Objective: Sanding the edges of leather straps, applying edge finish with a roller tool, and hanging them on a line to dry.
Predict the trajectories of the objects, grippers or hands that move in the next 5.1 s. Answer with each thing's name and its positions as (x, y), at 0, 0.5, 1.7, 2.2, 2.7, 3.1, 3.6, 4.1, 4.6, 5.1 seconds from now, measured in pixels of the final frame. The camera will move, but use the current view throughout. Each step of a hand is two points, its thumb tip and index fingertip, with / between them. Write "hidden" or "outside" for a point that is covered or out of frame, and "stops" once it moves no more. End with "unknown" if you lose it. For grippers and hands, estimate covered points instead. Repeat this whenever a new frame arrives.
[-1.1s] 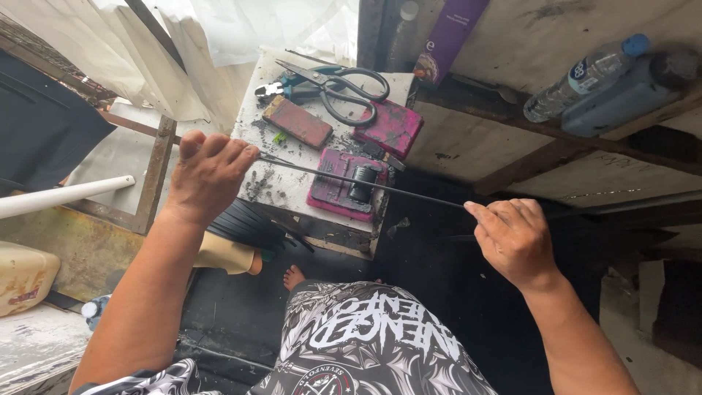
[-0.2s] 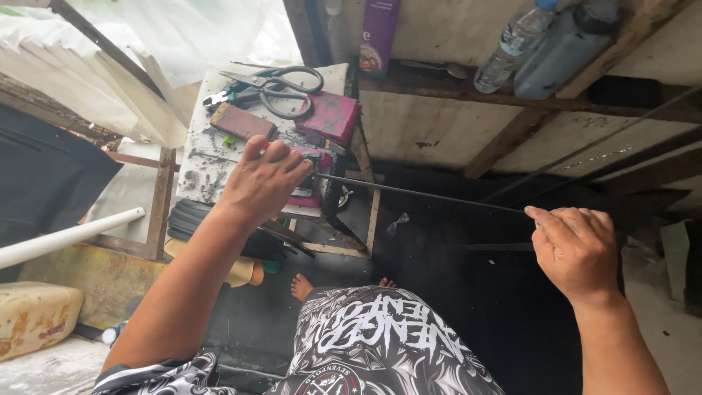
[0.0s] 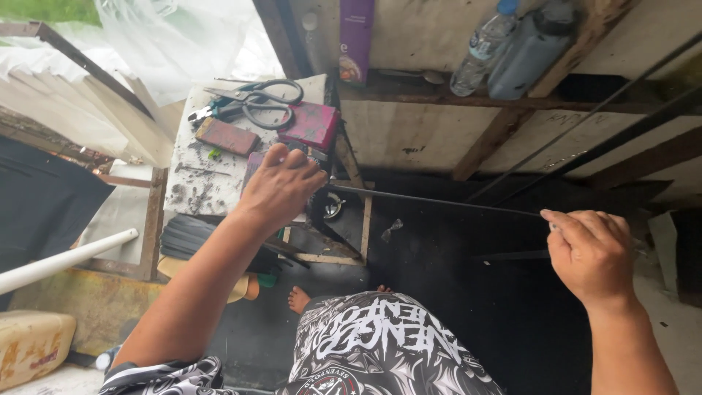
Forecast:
black leather strap: (450, 202) (542, 239) (568, 239) (661, 318) outside outside outside outside outside outside
left hand: (300, 188)/(314, 186) (395, 220)/(401, 221) unknown
right hand: (567, 219)/(546, 215) (668, 292)/(653, 276) (632, 315)/(632, 300) (684, 380)/(681, 370) outside outside outside outside outside unknown

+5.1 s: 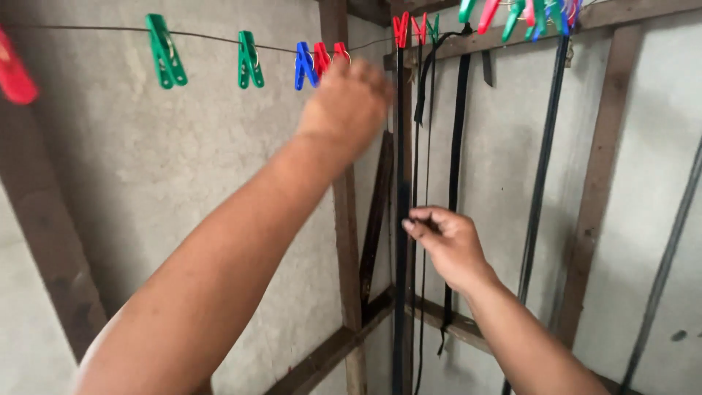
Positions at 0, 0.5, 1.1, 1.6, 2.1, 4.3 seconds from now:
black leather strap: (399, 318) (369, 244) (348, 215) (345, 203) (350, 202) (352, 202)
red clothespin: (341, 55) (353, 41) (339, 64) (343, 61) (348, 58) (413, 35)
left hand: (358, 129)/(381, 95) (351, 54)/(337, 31) (346, 39)/(329, 54) (348, 43)/(329, 58) (351, 45)/(333, 54) (391, 203)/(390, 188)
right hand: (409, 225)/(408, 214) (368, 153)/(367, 145) (340, 123)/(338, 115) (339, 113)/(337, 102) (350, 142)/(343, 131) (388, 321)/(366, 338)

